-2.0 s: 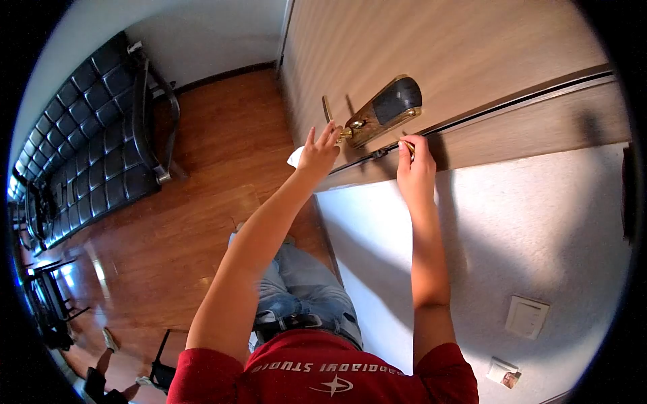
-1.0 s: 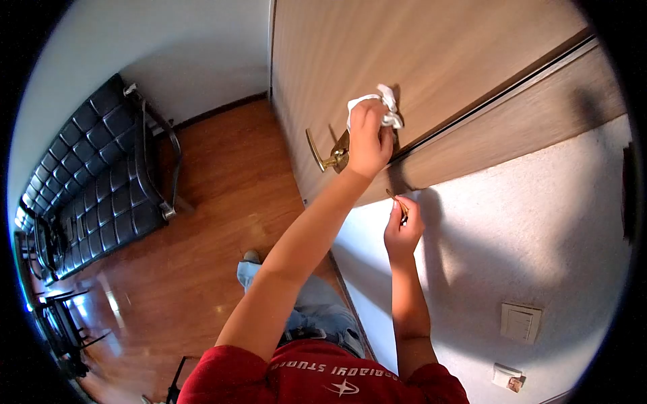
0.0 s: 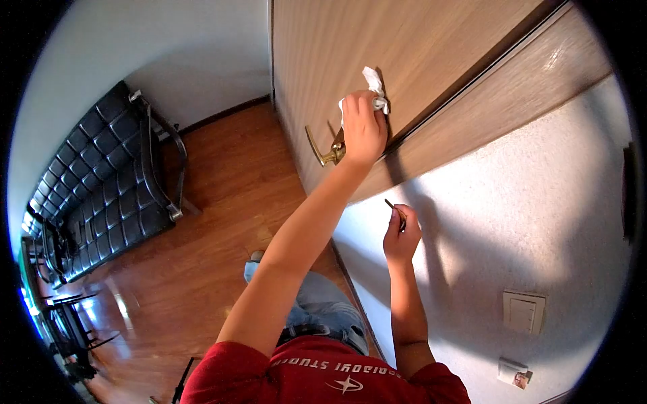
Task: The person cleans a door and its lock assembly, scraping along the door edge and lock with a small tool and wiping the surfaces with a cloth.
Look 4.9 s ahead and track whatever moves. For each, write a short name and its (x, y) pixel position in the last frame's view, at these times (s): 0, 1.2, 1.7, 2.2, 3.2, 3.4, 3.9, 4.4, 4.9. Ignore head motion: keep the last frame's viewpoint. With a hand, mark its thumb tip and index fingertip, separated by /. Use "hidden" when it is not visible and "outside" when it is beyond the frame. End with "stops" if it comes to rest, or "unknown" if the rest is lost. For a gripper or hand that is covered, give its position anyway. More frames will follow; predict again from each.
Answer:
white wiping cloth: (372, 95) (343, 121) (328, 148) stops
small metal scraping tool: (394, 210) (386, 212) (376, 153) (373, 149) (371, 152) (372, 150) (370, 154) (371, 153) (382, 143)
left hand: (373, 113)/(376, 95) (334, 116)/(331, 110) (325, 165)/(328, 156) stops
right hand: (395, 210)/(395, 206) (386, 213)/(388, 209) (368, 154)/(373, 147) (366, 150)/(371, 145) (367, 158)/(370, 148) (368, 157)/(371, 148) (365, 156)/(368, 150) (366, 152)/(369, 147) (379, 150)/(381, 141)

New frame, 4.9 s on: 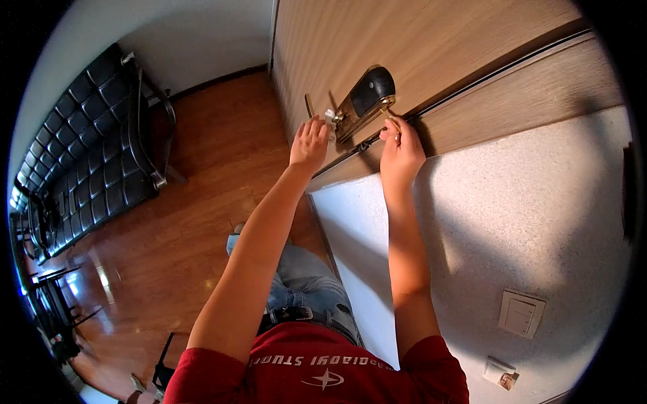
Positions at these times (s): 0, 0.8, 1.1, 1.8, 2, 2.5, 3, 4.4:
white wiping cloth: (330, 118) (329, 117) (329, 117) (329, 116) (329, 117) (329, 117) (329, 117) (356, 99)
small metal scraping tool: (392, 119) (381, 123) (380, 122) (379, 126) (377, 126) (378, 125) (380, 124) (379, 168)
left hand: (323, 136)/(326, 126) (324, 137)/(327, 124) (323, 136)/(326, 124) (323, 136)/(327, 127) (323, 136)/(327, 126) (322, 136)/(326, 127) (323, 135)/(325, 125) (376, 123)/(386, 111)
right hand: (387, 126)/(392, 116) (384, 129)/(384, 118) (384, 128)/(384, 119) (384, 130)/(383, 119) (383, 129)/(382, 120) (384, 128)/(383, 118) (386, 129)/(385, 120) (375, 171)/(378, 168)

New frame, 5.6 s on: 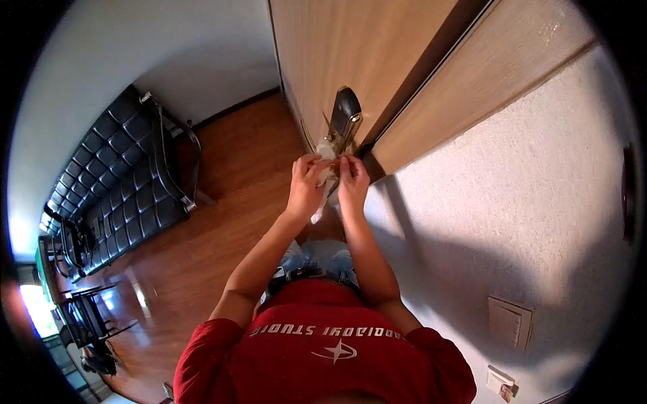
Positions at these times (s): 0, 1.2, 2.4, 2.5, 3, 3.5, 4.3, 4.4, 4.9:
white wiping cloth: (326, 174) (318, 162) stops
small metal scraping tool: (337, 161) (348, 137) stops
left hand: (319, 183)/(328, 161) (314, 157)/(319, 139) stops
right hand: (343, 158)/(341, 158) (350, 141)/(343, 139) stops

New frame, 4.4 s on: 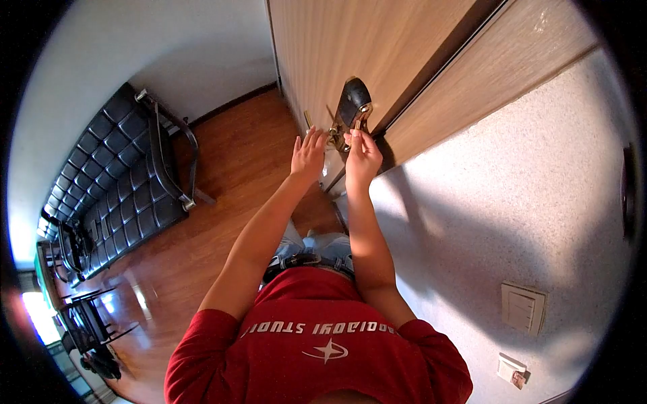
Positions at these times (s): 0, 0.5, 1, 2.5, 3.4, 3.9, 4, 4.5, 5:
white wiping cloth: (325, 157) (325, 155) (324, 157) (319, 135) stops

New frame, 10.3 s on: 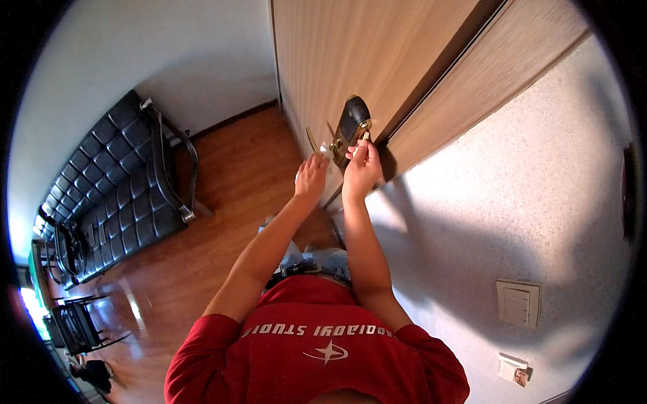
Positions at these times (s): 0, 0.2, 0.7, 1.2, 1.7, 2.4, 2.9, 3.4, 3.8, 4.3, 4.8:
white wiping cloth: (323, 150) (324, 151) (325, 151) (325, 152) (352, 127) (334, 175) (325, 167) (325, 165) (325, 165) (326, 165) hidden
small metal scraping tool: (365, 137) (365, 137) (364, 134) (364, 135) (372, 146) (363, 155) (362, 135) stops
left hand: (323, 170)/(326, 159) (323, 170)/(326, 160) (324, 171)/(327, 159) (323, 171)/(327, 159) (342, 146)/(354, 126) (330, 178)/(336, 168) (322, 169)/(327, 157) stops
right hand: (361, 142)/(357, 139) (363, 141)/(357, 139) (363, 139)/(358, 136) (365, 139)/(357, 138) (371, 152)/(364, 151) (366, 156)/(361, 153) (361, 139)/(354, 138) stops

